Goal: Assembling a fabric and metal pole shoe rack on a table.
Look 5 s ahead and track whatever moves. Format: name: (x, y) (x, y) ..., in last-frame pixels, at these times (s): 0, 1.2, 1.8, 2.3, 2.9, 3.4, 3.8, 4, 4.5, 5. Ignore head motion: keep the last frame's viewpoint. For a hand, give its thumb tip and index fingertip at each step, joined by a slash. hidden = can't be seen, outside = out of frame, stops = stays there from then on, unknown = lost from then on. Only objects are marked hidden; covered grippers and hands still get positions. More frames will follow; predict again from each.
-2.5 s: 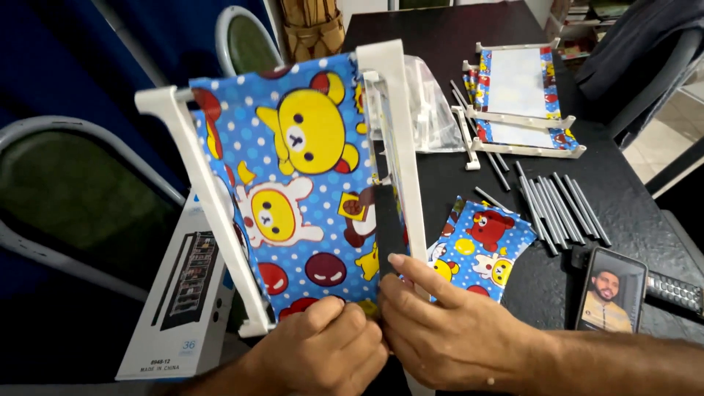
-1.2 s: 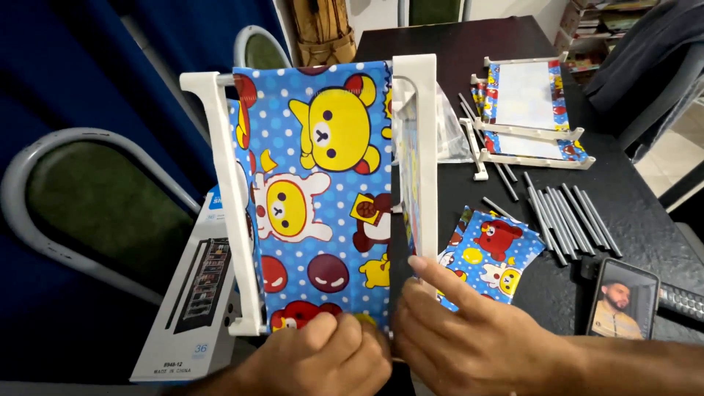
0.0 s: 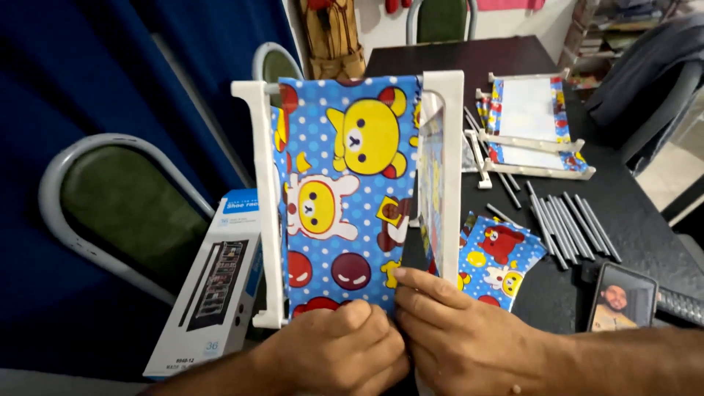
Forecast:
shoe rack frame with cartoon fabric: (343, 204) (363, 225) (340, 218) (337, 230) (339, 232) (336, 230) (335, 240) (319, 234) (261, 132) (336, 198)
long fabric shelf panel with white brackets: (438, 187) (460, 220) (409, 197) (416, 214) (418, 215) (416, 210) (418, 233) (420, 234) (522, 126) (403, 171)
small blue fabric sleeve with brown bears: hidden (413, 119) (373, 149) (372, 158) (373, 159) (370, 158) (370, 157) (354, 121) (333, 133) (355, 271)
left hand: (405, 348)/(387, 343) (416, 357)/(396, 361) (369, 254)/(348, 224) (389, 345)/(364, 363) (379, 354)/(363, 372) (377, 356)/(355, 368) (316, 209)/(310, 238) (298, 217)/(283, 235) (275, 207)/(270, 190) (314, 200)/(314, 174)
right hand: (402, 339)/(404, 332) (478, 316)/(449, 274) (365, 254)/(378, 242) (384, 366)/(418, 358) (394, 355)/(420, 362) (402, 358)/(399, 358) (405, 204)/(411, 204) (410, 214)/(426, 217) (491, 229)/(494, 126) (398, 187)/(394, 170)

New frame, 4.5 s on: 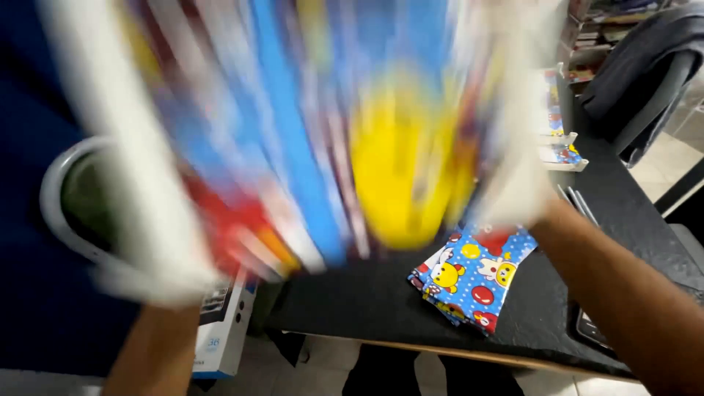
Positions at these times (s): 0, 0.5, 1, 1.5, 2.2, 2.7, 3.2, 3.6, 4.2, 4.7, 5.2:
shoe rack frame with cartoon fabric: (253, 132) (332, 197) (323, 185) (319, 197) (314, 215) (301, 209) (293, 188) (269, 198) (281, 197) (282, 196) (279, 184)
long fabric shelf panel with white brackets: (512, 121) (396, 168) (389, 158) (390, 171) (390, 192) (385, 192) (385, 190) (387, 176) (415, 166) (421, 168) (430, 172)
small blue fabric sleeve with brown bears: (324, 132) (352, 268) (364, 289) (369, 306) (369, 348) (350, 327) (310, 285) (299, 204) (323, 190) (320, 187) (318, 185)
left hand: (269, 206)/(264, 189) (309, 199)/(310, 172) (370, 245)/(365, 253) (363, 280)/(354, 287) (366, 324)/(355, 328) (355, 288)/(344, 292) (334, 218)/(305, 221) (385, 359)/(366, 323) (385, 330)/(370, 331) (386, 327)/(365, 336) (356, 310)/(341, 323)
right hand: (484, 224)/(484, 121) (392, 184)/(389, 167) (380, 248)/(390, 243) (375, 291)/(390, 270) (378, 323)/(402, 322) (391, 317)/(371, 297) (376, 343)/(371, 333) (378, 315)/(377, 299) (393, 326)/(391, 313) (398, 328)/(394, 317) (410, 338)/(381, 339)

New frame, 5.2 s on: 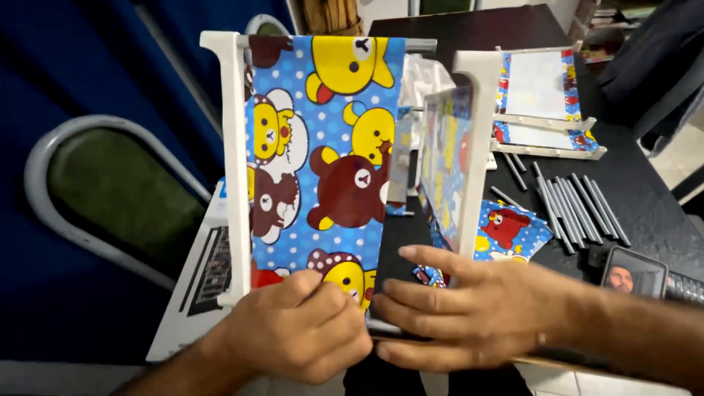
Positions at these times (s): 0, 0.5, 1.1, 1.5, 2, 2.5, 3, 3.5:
shoe rack frame with cartoon fabric: (275, 176) (256, 182) (274, 211) (322, 181) (331, 205) (271, 213) (292, 216) (278, 255)
long fabric shelf panel with white brackets: (453, 165) (537, 160) (517, 85) (517, 85) (517, 85) (517, 85) hidden hidden
small blue fabric sleeve with brown bears: (319, 176) (275, 182) (315, 216) (374, 257) (405, 306) (492, 263) (477, 258) (477, 258)
left hand: (363, 317)/(345, 329) (321, 304)/(314, 317) (361, 332)/(353, 339) (420, 342)/(421, 338) (339, 350)/(337, 335) (265, 341)/(270, 333) (304, 346)/(309, 339) (340, 352)/(322, 369)
right hand: (422, 347)/(389, 347) (511, 187)/(507, 192) (511, 185)/(504, 154) (402, 299)/(411, 295) (452, 322)/(441, 309) (524, 250)/(522, 240) (501, 283)/(507, 279) (459, 362)/(441, 328)

